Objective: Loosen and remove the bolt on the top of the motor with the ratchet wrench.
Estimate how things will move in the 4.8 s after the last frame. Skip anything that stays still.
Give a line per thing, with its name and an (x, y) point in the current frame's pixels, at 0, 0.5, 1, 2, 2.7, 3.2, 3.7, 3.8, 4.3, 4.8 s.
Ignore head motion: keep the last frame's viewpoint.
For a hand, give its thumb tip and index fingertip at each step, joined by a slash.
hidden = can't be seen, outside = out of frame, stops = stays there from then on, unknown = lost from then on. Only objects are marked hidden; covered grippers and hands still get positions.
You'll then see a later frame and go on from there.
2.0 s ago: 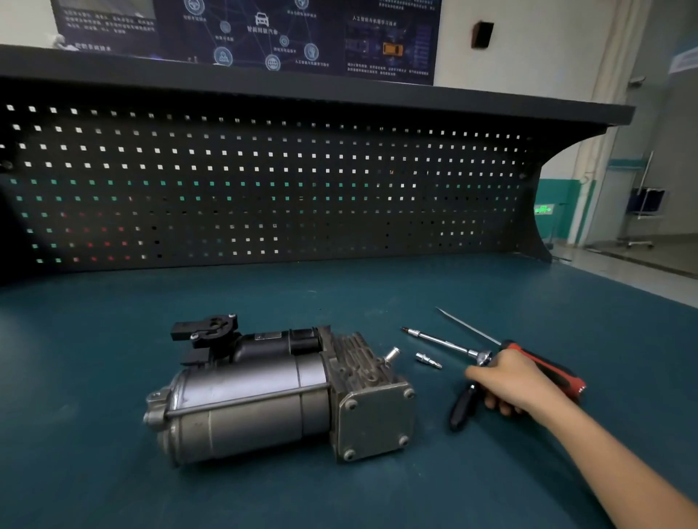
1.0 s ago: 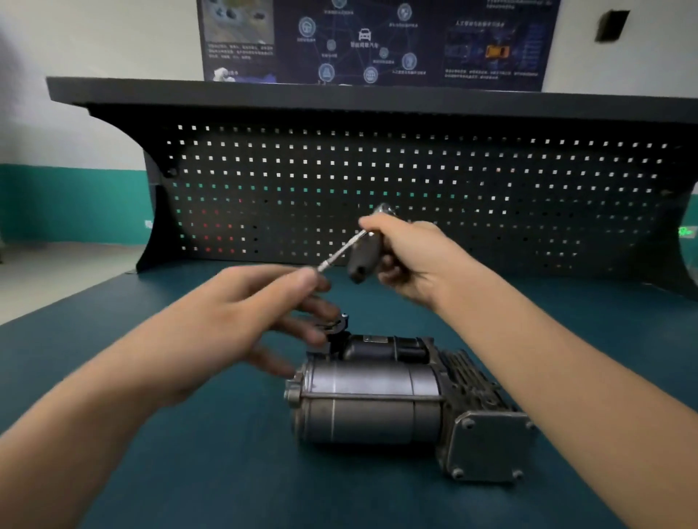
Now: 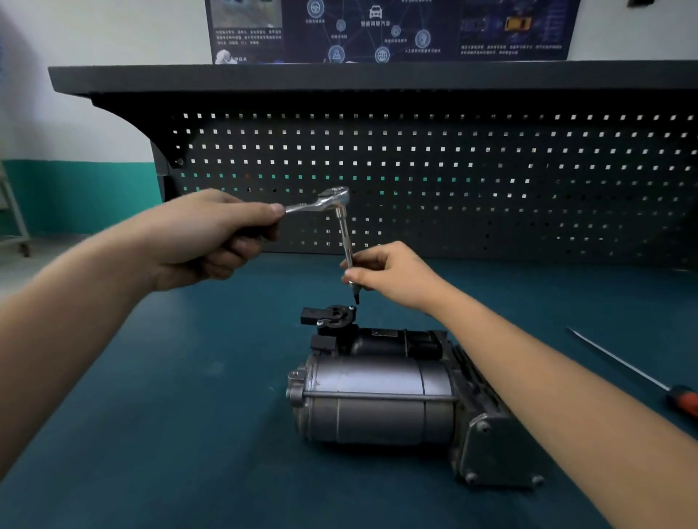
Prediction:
ratchet wrench with black handle and extension bar: (325, 202) (322, 203) (336, 198) (336, 225) (321, 212) (316, 219) (385, 218) (386, 215) (387, 202) (358, 192)
left hand: (287, 209)/(276, 240) (284, 206)/(272, 235) (297, 199)/(280, 196) (287, 224)/(308, 228) (361, 272)/(361, 271) (369, 265)/(360, 270) (388, 267)/(375, 275) (383, 266)/(370, 274) (382, 258)/(361, 272) (358, 252)/(362, 279)
right hand: (345, 271)/(337, 271) (343, 271)/(335, 276) (342, 277)/(345, 279) (310, 195)/(308, 175) (290, 201)/(314, 221) (250, 184)/(291, 235) (347, 258)/(339, 205) (356, 256)/(371, 192) (455, 216)/(429, 191) (420, 177)/(403, 150)

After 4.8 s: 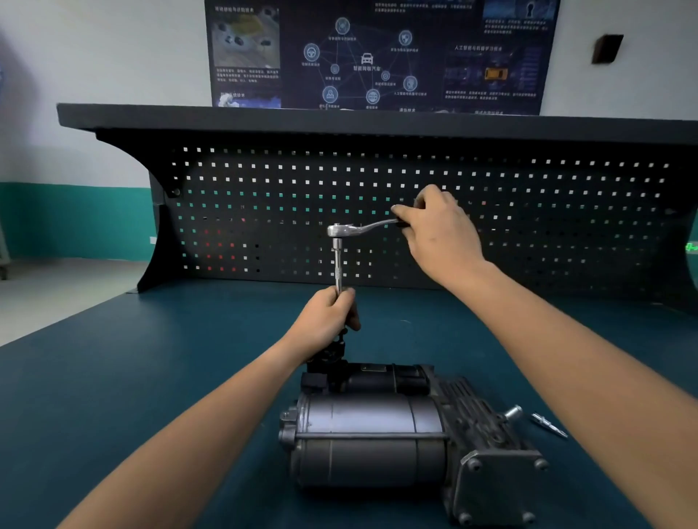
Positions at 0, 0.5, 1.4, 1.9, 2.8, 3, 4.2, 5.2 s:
ratchet wrench with black handle and extension bar: (351, 230) (367, 252) (347, 221) (347, 246) (332, 246) (327, 256) (319, 241) (359, 247)
left hand: (351, 287)/(355, 313) (352, 233)/(355, 215) (336, 192)/(353, 214) (384, 246)/(375, 239) (359, 233)/(360, 244) (361, 251)/(363, 249) (256, 244)/(252, 240) (347, 230)/(304, 252)
right hand: (410, 218)/(394, 193) (393, 261)/(393, 245) (313, 258)/(326, 289) (334, 261)/(337, 288) (332, 264)/(337, 295) (330, 266)/(325, 298) (313, 267)/(334, 301) (325, 261)/(327, 273)

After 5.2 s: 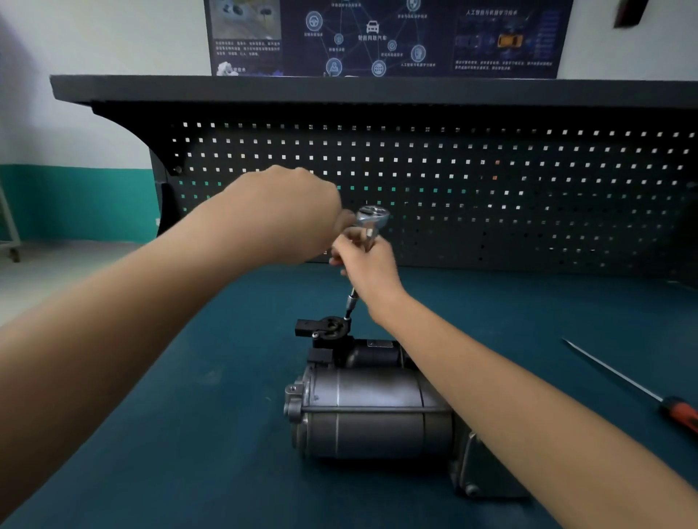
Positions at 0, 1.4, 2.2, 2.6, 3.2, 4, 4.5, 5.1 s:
ratchet wrench with black handle and extension bar: (365, 219) (321, 212) (335, 225) (336, 222) (327, 211) (343, 208) (364, 219) (333, 204)
left hand: (353, 200)/(308, 224) (302, 208)/(251, 229) (337, 233)/(333, 238) (318, 216)/(328, 208) (295, 206)/(288, 217) (357, 201)/(293, 211) (358, 202)/(302, 209) (306, 193)/(272, 197)
right hand: (330, 235)/(333, 247) (332, 367)/(335, 344) (345, 341)/(362, 334) (345, 351)/(363, 329) (340, 324)/(364, 334) (320, 269)/(356, 288) (336, 287)/(368, 294) (340, 324)/(360, 326)

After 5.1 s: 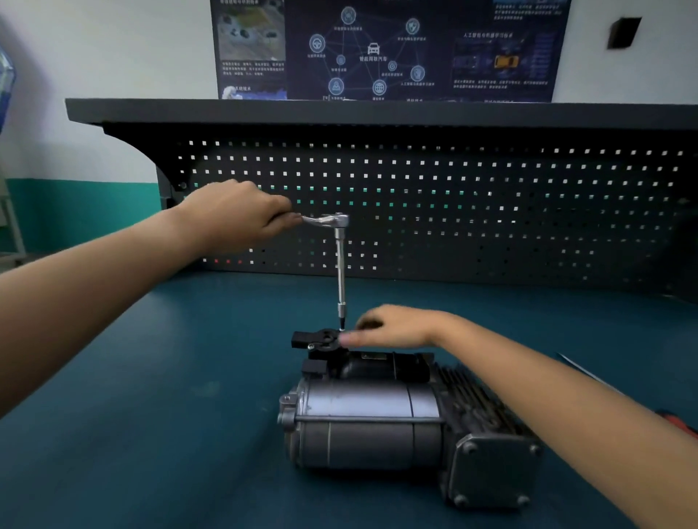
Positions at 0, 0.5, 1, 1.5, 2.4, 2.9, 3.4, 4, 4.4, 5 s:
ratchet wrench with black handle and extension bar: (328, 221) (367, 239) (334, 224) (321, 222) (318, 224) (348, 222) (325, 222) (349, 226) (326, 219) (343, 222)
left hand: (303, 212)/(270, 215) (349, 233)/(320, 243) (332, 224)/(282, 232) (312, 218)/(271, 224) (273, 193)/(256, 224) (320, 202)/(327, 210) (236, 193)/(253, 198) (245, 185)/(271, 191) (231, 201)/(260, 197) (271, 199)/(275, 195)
right hand: (335, 337)/(355, 339) (347, 339)/(359, 332) (332, 292)/(358, 313) (318, 251)/(315, 280) (310, 248)/(337, 275) (331, 250)/(347, 274) (313, 256)/(336, 277) (332, 236)/(342, 274) (307, 251)/(325, 275) (318, 235)/(334, 262)

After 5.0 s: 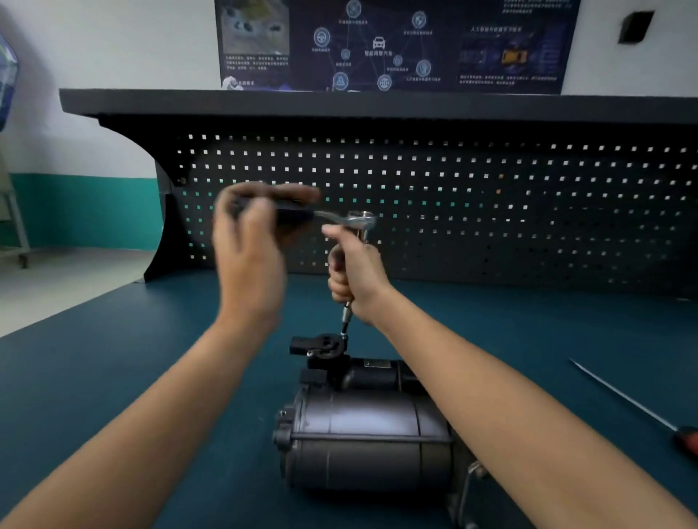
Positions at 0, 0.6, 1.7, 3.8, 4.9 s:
ratchet wrench with black handle and extension bar: (346, 220) (312, 230) (333, 244) (345, 227) (327, 215)
left hand: (267, 194)/(271, 190) (296, 241)/(295, 232) (371, 250)/(371, 231) (374, 216)/(373, 215) (249, 195)/(263, 203)
right hand: (319, 234)/(336, 263) (300, 249)/(307, 271) (320, 244)/(313, 266) (323, 243)/(313, 255) (315, 233)/(335, 268)

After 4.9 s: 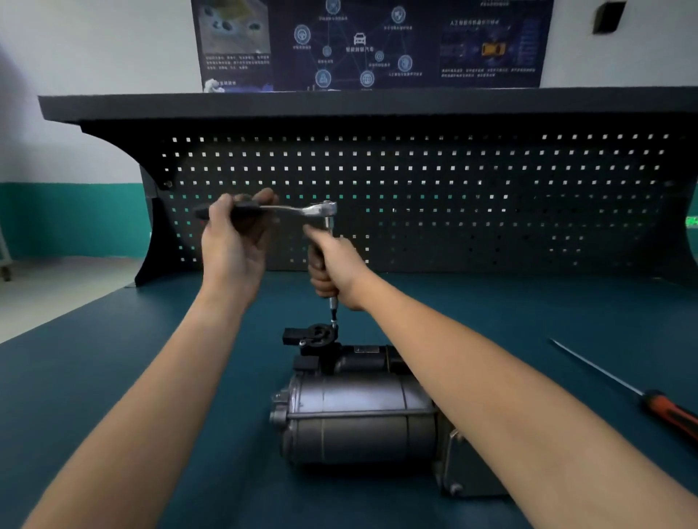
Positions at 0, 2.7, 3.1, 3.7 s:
left hand: (236, 194)/(250, 201) (307, 172)/(323, 192) (226, 170)/(260, 187) (232, 160)/(270, 177)

